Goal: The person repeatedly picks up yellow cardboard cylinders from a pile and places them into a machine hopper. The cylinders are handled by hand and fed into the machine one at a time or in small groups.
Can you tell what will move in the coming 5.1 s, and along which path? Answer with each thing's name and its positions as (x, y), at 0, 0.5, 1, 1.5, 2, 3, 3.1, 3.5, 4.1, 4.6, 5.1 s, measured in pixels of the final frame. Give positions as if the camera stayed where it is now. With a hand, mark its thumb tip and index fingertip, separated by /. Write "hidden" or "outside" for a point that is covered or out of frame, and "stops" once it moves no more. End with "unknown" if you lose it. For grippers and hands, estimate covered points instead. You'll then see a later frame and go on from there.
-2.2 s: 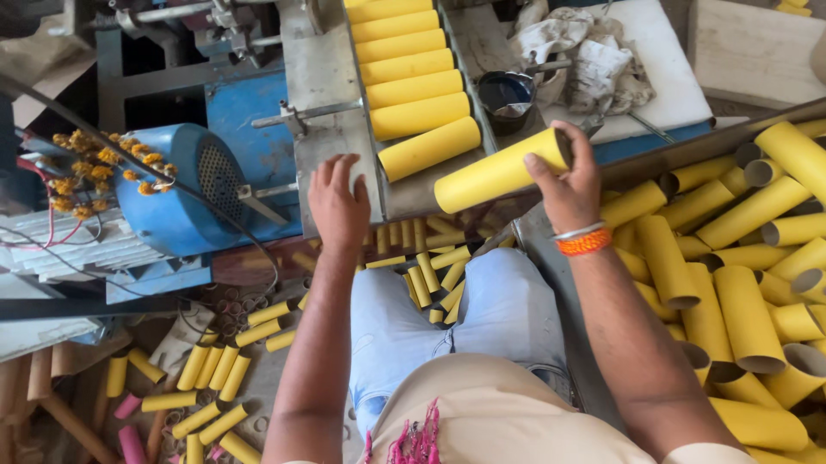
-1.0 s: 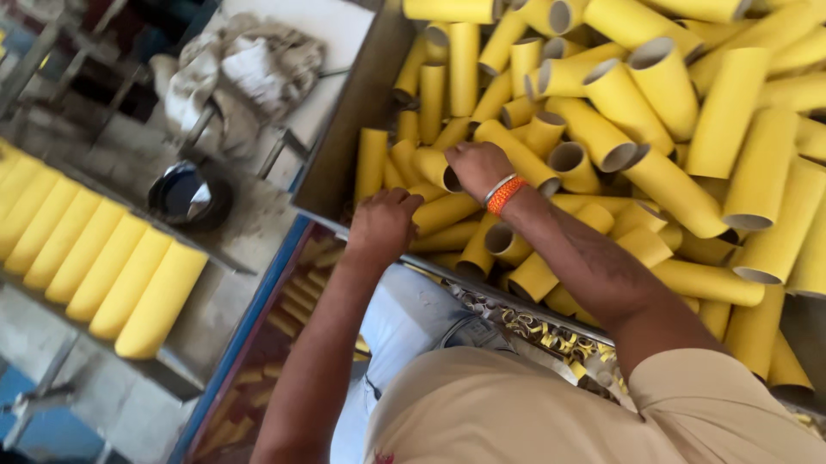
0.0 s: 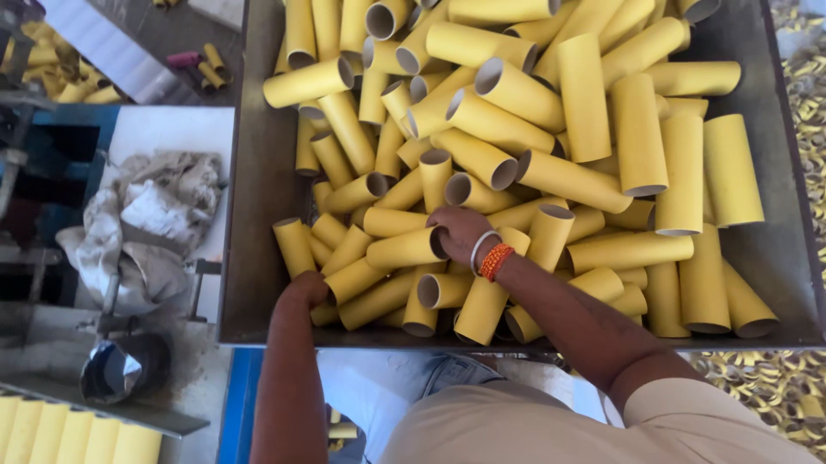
pair of yellow cardboard tubes: (348, 268) (359, 232) (329, 244) (254, 394) (142, 434) outside stops
pair of yellow cardboard tubes: (403, 237) (471, 171) (444, 168) (357, 212) (325, 275) (203, 425) (199, 416) (160, 442) (161, 446) outside outside
pair of yellow cardboard tubes: hidden hidden hidden hidden hidden hidden hidden hidden hidden (415, 229) (397, 203)
left hand: (327, 287)/(328, 285) (328, 243)/(323, 247) (310, 266)/(311, 257) outside outside outside outside (212, 459)/(122, 456) outside (312, 420)/(269, 408) outside
right hand: (441, 231)/(432, 221) (520, 152)/(514, 143) (491, 149)/(485, 141) (419, 189)/(397, 189) (372, 239)/(356, 245) (231, 371)/(211, 381) (222, 365)/(204, 372) (175, 393)/(148, 413) (347, 262)/(338, 239) (435, 228)/(431, 169) (402, 169)/(398, 147)

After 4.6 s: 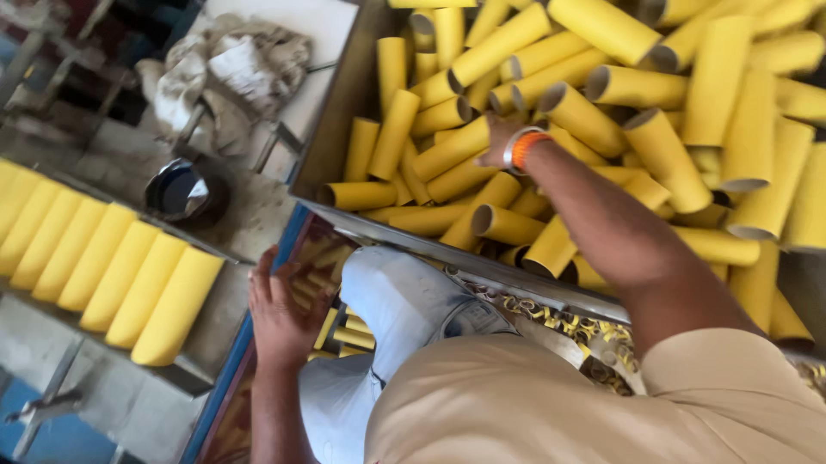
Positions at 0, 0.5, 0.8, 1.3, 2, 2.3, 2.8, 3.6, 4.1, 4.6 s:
pair of yellow cardboard tubes: (458, 161) (446, 134) (353, 100) (210, 210) (160, 280) (158, 288) (108, 287) stops
pair of yellow cardboard tubes: hidden hidden hidden hidden hidden hidden (386, 120) (364, 117) (190, 231) (179, 295)
left hand: (328, 291)/(294, 265) (370, 455)/(398, 436) outside outside (215, 313)/(156, 290) (203, 324)/(145, 308) (304, 277)/(266, 251) (213, 304)/(187, 298) (145, 367)/(120, 360) (216, 322)/(161, 302)
right hand: (478, 164)/(489, 107) (462, 100)/(464, 77) (379, 58)/(371, 45) (204, 159)/(201, 140) (162, 236)/(151, 222) (271, 159)/(267, 143) (390, 122)/(382, 91) (363, 85)/(344, 55) (183, 185)/(150, 159) (180, 233)/(171, 227)

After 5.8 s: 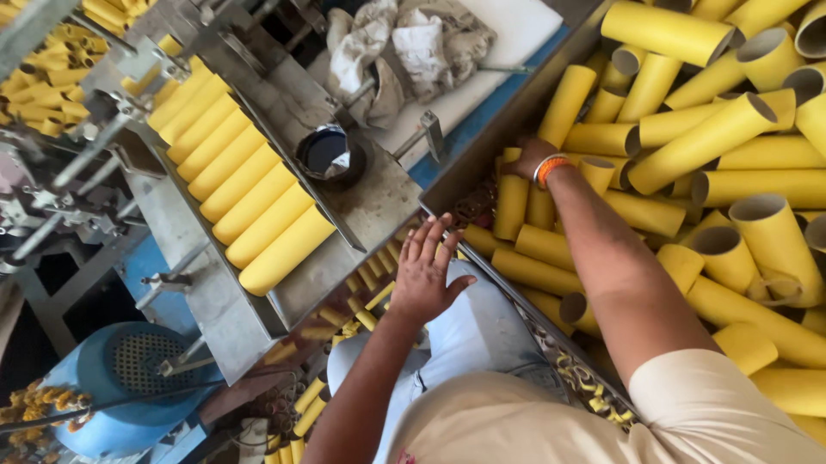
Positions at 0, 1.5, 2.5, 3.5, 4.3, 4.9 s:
yellow cardboard tube: (512, 196) (321, 252) (291, 241) (235, 204) stops
yellow cardboard tube: (542, 200) (386, 266) (278, 117) (271, 209) (247, 224) (247, 224)
pair of yellow cardboard tubes: hidden hidden hidden hidden (544, 163) (579, 152)
left hand: (475, 278)/(457, 229) (334, 280)/(307, 235) (256, 282)/(220, 274) (282, 273)/(217, 264) (453, 255)/(435, 223) (515, 247)/(489, 182)
right hand: (500, 164)/(509, 138) (394, 248)/(392, 201) (269, 114)/(242, 63) (257, 197)/(265, 154) (571, 165)/(627, 123) (639, 132)/(661, 96)

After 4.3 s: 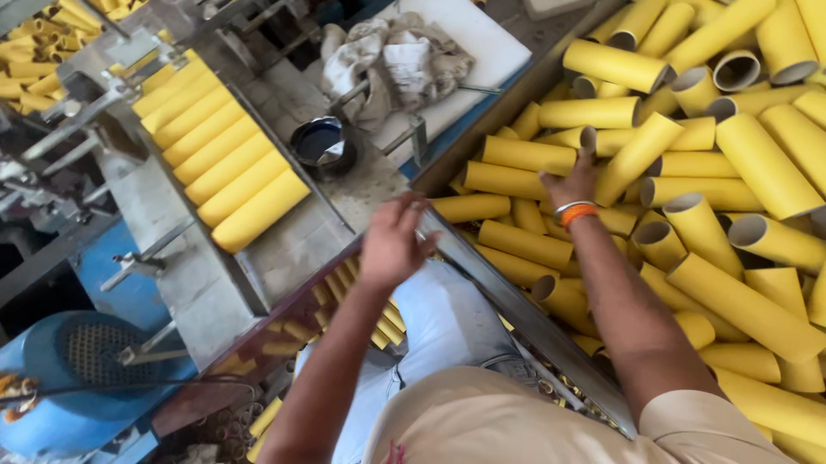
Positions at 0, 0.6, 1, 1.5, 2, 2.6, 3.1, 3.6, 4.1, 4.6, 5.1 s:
pair of yellow cardboard tubes: (519, 168) (550, 151) (316, 215) (275, 231) (225, 182) stops
pair of yellow cardboard tubes: hidden hidden hidden hidden (474, 178) (487, 186) (346, 193) (267, 239) (243, 213) stops
pair of yellow cardboard tubes: hidden hidden hidden hidden hidden hidden hidden hidden hidden (484, 224) (532, 183)
left hand: (440, 232)/(426, 200) (498, 221)/(477, 160) (354, 245)/(321, 204) (304, 265)/(266, 227) (494, 256)/(481, 208) (480, 237)/(480, 229) (383, 248)/(347, 203) (296, 269)/(254, 236) (446, 256)/(430, 214) (477, 261)/(463, 242) (481, 252)/(475, 225)
right hand: (542, 171)/(589, 136) (599, 136)/(616, 106) (355, 174)/(349, 149) (460, 154)/(463, 144) (491, 174)/(501, 153) (513, 166)/(512, 155) (406, 149)/(403, 116) (375, 157)/(372, 126) (487, 210)/(485, 180) (466, 208)/(465, 195) (558, 157)/(560, 146)

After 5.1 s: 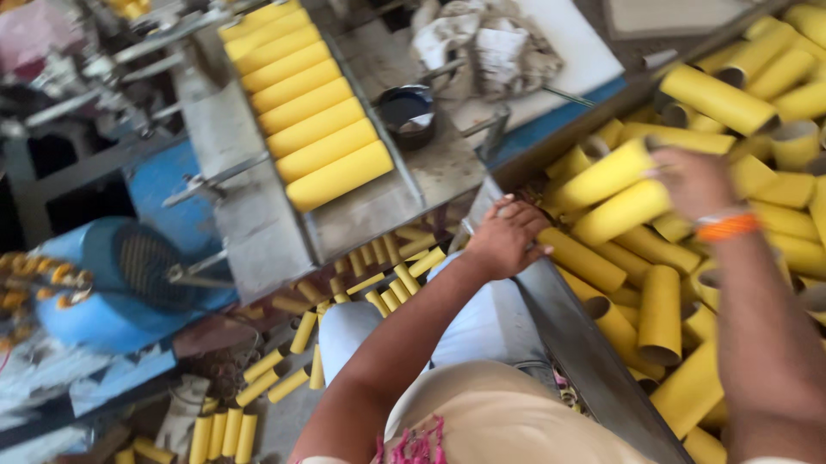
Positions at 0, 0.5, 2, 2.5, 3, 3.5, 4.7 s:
pair of yellow cardboard tubes: (612, 193) (442, 160) (284, 121) stops
pair of yellow cardboard tubes: hidden hidden (555, 239) (563, 224) (481, 185) (360, 192) (308, 168)
left hand: (550, 250)/(547, 222) (386, 255)/(366, 246) (543, 251)/(533, 224) (544, 249)/(538, 214) (452, 256)/(416, 206) (379, 234)/(355, 179) (550, 266)/(545, 229)
right hand: (647, 172)/(651, 161) (491, 134)/(496, 108) (595, 242)/(595, 241) (606, 223)/(594, 212) (548, 168)/(566, 136) (398, 167)/(394, 141) (568, 238)/(559, 232)

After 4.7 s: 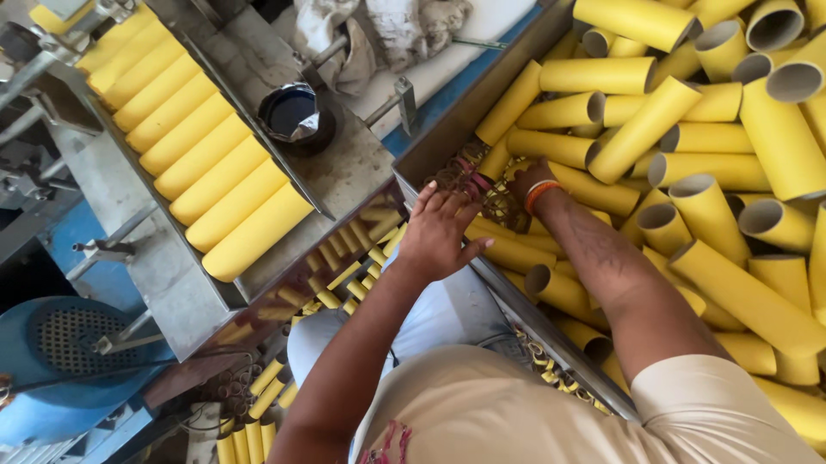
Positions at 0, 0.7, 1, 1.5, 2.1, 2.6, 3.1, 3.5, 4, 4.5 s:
pair of yellow cardboard tubes: hidden (531, 171) (463, 139) (316, 202) (261, 229) (219, 212) stops
pair of yellow cardboard tubes: hidden hidden hidden hidden hidden hidden (551, 180) (551, 162) (492, 143) (301, 202)
left hand: (492, 243)/(481, 204) (470, 254)/(463, 215) (383, 252)/(378, 248) (275, 300)/(224, 296) (292, 262)/(250, 236) (423, 253)/(405, 213) (483, 254)/(464, 237) (479, 251)/(465, 231) (463, 245)/(436, 185) (332, 247)/(297, 213)
right hand: (522, 196)/(513, 191) (569, 149)/(568, 135) (529, 122)/(531, 109) (352, 163)/(346, 132) (335, 160)/(335, 147) (530, 178)/(533, 158) (500, 173)/(501, 172) (566, 132)/(586, 111) (527, 128)/(547, 81) (338, 161)/(333, 114)

